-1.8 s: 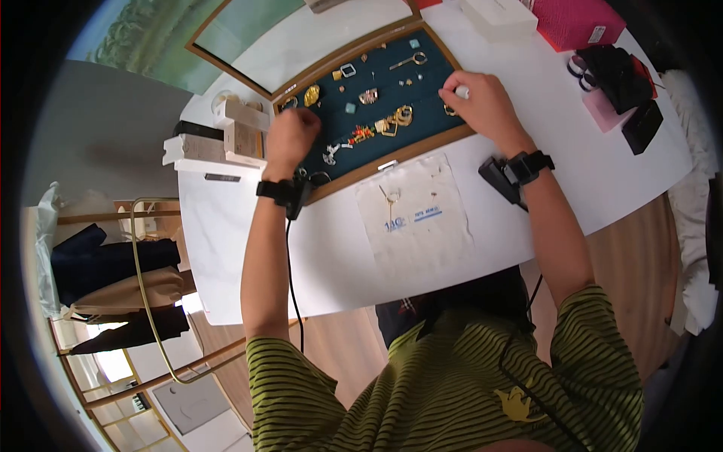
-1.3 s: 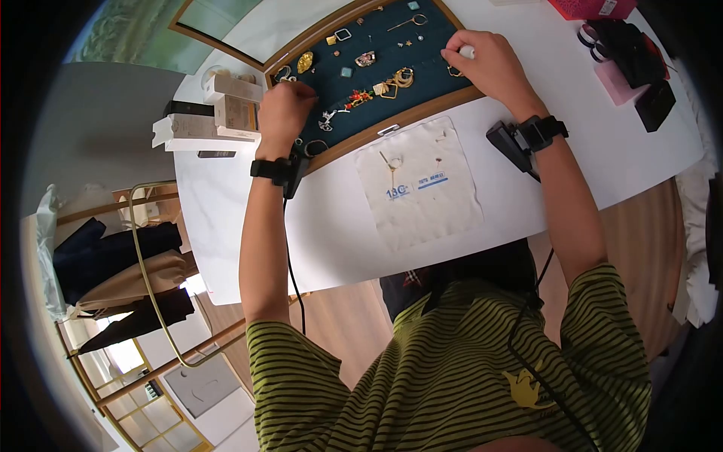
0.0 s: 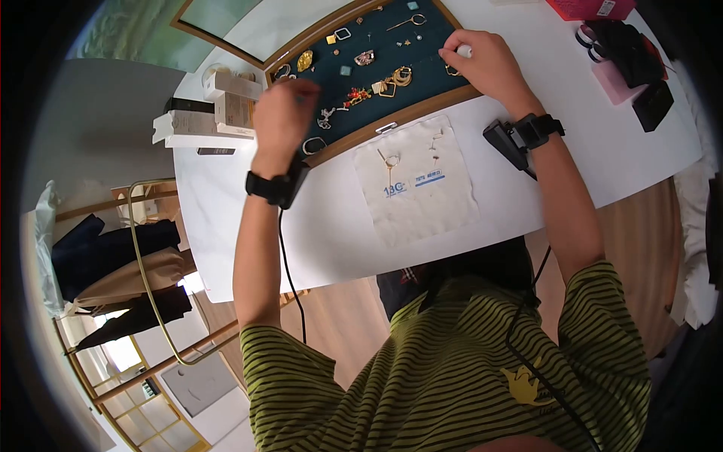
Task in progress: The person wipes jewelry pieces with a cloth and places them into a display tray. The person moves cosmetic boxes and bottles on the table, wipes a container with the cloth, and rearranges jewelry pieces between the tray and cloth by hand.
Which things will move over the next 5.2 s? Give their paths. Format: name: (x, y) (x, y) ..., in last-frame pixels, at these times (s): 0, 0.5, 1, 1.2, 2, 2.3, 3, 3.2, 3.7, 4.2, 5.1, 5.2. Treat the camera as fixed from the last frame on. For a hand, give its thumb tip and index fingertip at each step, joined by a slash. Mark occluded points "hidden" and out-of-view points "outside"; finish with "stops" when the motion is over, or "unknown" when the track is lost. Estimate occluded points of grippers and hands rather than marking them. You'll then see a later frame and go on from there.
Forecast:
left hand: (315, 95)/(317, 87) (309, 69)/(307, 66) (306, 67)/(303, 67) (305, 69)/(305, 68) (321, 72)/(316, 68) (409, 131)/(407, 128) (361, 39)/(357, 33) (365, 40)/(359, 32) (362, 35)/(360, 32) (403, 57)/(403, 54) (393, 51)/(392, 42) (381, 38)/(381, 27)

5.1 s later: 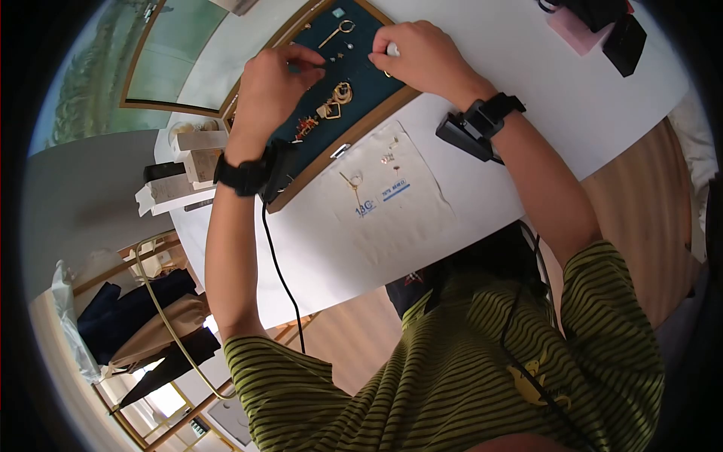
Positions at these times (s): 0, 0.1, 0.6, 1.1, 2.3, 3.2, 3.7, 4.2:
small white container: (393, 50) (394, 49) (393, 51) (391, 50) (393, 48) (334, 29) (322, 31) (305, 12)
left hand: (320, 74)/(318, 64) (308, 62)/(307, 50) (329, 62)/(324, 55) (332, 66)/(328, 63) (386, 169)/(387, 159) (395, 212)/(378, 218) (399, 211)/(378, 220) (377, 177)/(349, 196)
right hand: (376, 57)/(385, 54) (376, 58)/(385, 56) (376, 58)/(385, 55) (378, 59)/(384, 56) (375, 55)/(383, 51) (339, 52)/(334, 43) (322, 49)/(326, 43) (295, 40)/(312, 24)

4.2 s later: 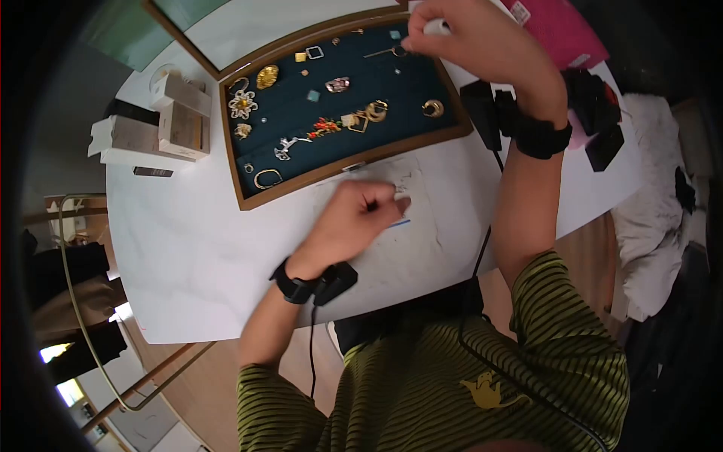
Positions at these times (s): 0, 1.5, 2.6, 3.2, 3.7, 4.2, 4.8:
small white container: (437, 27) (488, 24) (479, 23) (464, 21) (516, 29) (503, 26) (498, 24)
left hand: (404, 203)/(370, 214) (394, 67)/(385, 68) (411, 87)/(419, 83) (424, 85)/(435, 81) (409, 91)/(413, 88) (415, 102)/(410, 90) (432, 106)/(416, 86)
right hand: (413, 43)/(430, 39) (505, 57)/(514, 13) (485, 27)/outside (523, 47)/(506, 6) (556, 62)/(549, 1) (528, 57)/(531, 2) (530, 56)/(529, 1)

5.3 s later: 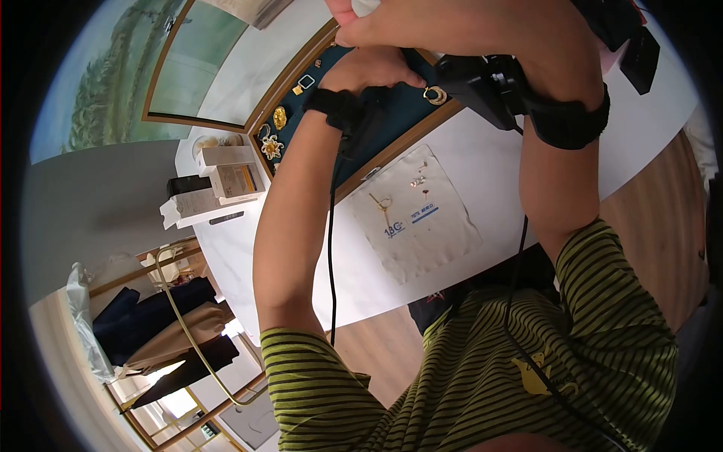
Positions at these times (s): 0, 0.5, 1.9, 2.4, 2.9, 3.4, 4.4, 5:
small white container: (365, 6) (365, 7) hidden hidden hidden hidden hidden (334, 33)
left hand: (425, 81)/(401, 70) (428, 83)/(401, 75) (349, 66)/(358, 54) (293, 104)/(316, 105) (312, 98)/(336, 100) (359, 128)/(372, 128) (337, 175)/(336, 172) (287, 160)/(285, 155)
right hand: (420, 3)/outside outside (347, 12)/(345, 4) (334, 48)/(329, 34) (347, 43)/(338, 24) (366, 34)/(356, 12) (347, 18)/outside (325, 64)/(338, 43)

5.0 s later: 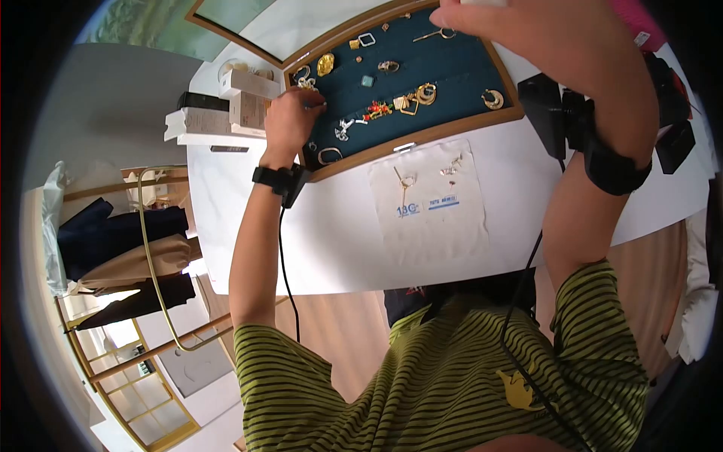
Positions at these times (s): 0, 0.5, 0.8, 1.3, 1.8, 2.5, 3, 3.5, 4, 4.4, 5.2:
small white container: (483, 2) outside outside hidden hidden hidden outside outside outside outside (405, 26)
round rose-gold stud earring: (358, 59) (358, 59) (358, 59) (358, 59) (358, 59) (358, 59) (358, 59) hidden hidden hidden (429, 187)
left hand: (320, 108)/(319, 103) (321, 105)/(318, 102) (320, 105)/(314, 101) (438, 166)/(436, 160) (425, 159)/(425, 154) (304, 144)/(308, 135) (339, 76)/(336, 66) (355, 62)/(353, 58) (352, 59)/(348, 58) (372, 120)/(369, 114) (419, 190)/(420, 187)

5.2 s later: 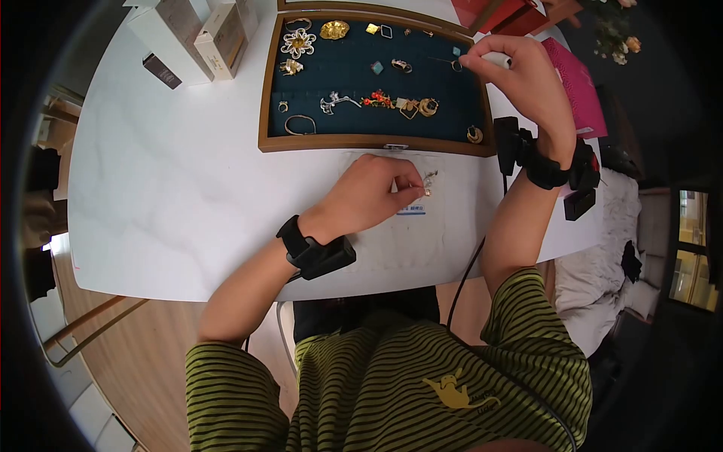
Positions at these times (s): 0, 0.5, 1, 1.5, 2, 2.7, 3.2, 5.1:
small white container: (497, 60) (483, 62) (464, 66) (441, 81) (423, 93) (282, 82) (293, 84) hidden
round rose-gold stud earring: (427, 192) (420, 187) (413, 182) (406, 177) (406, 177) hidden hidden hidden
left hand: (416, 193)/(414, 190) (406, 191)/(403, 188) (419, 181)/(417, 178) (388, 146)/(361, 174) (383, 161)/(348, 177) (387, 182)/(351, 186) (384, 171)/(352, 180) (386, 173)/(344, 181)
right hand: (463, 61)/(472, 59) (454, 65)/(464, 63) (443, 71)/(452, 64) (411, 105)/(422, 97) (413, 113)/(425, 104) (275, 100)/(281, 87) (288, 96)/(290, 88) (414, 177)/(415, 173)

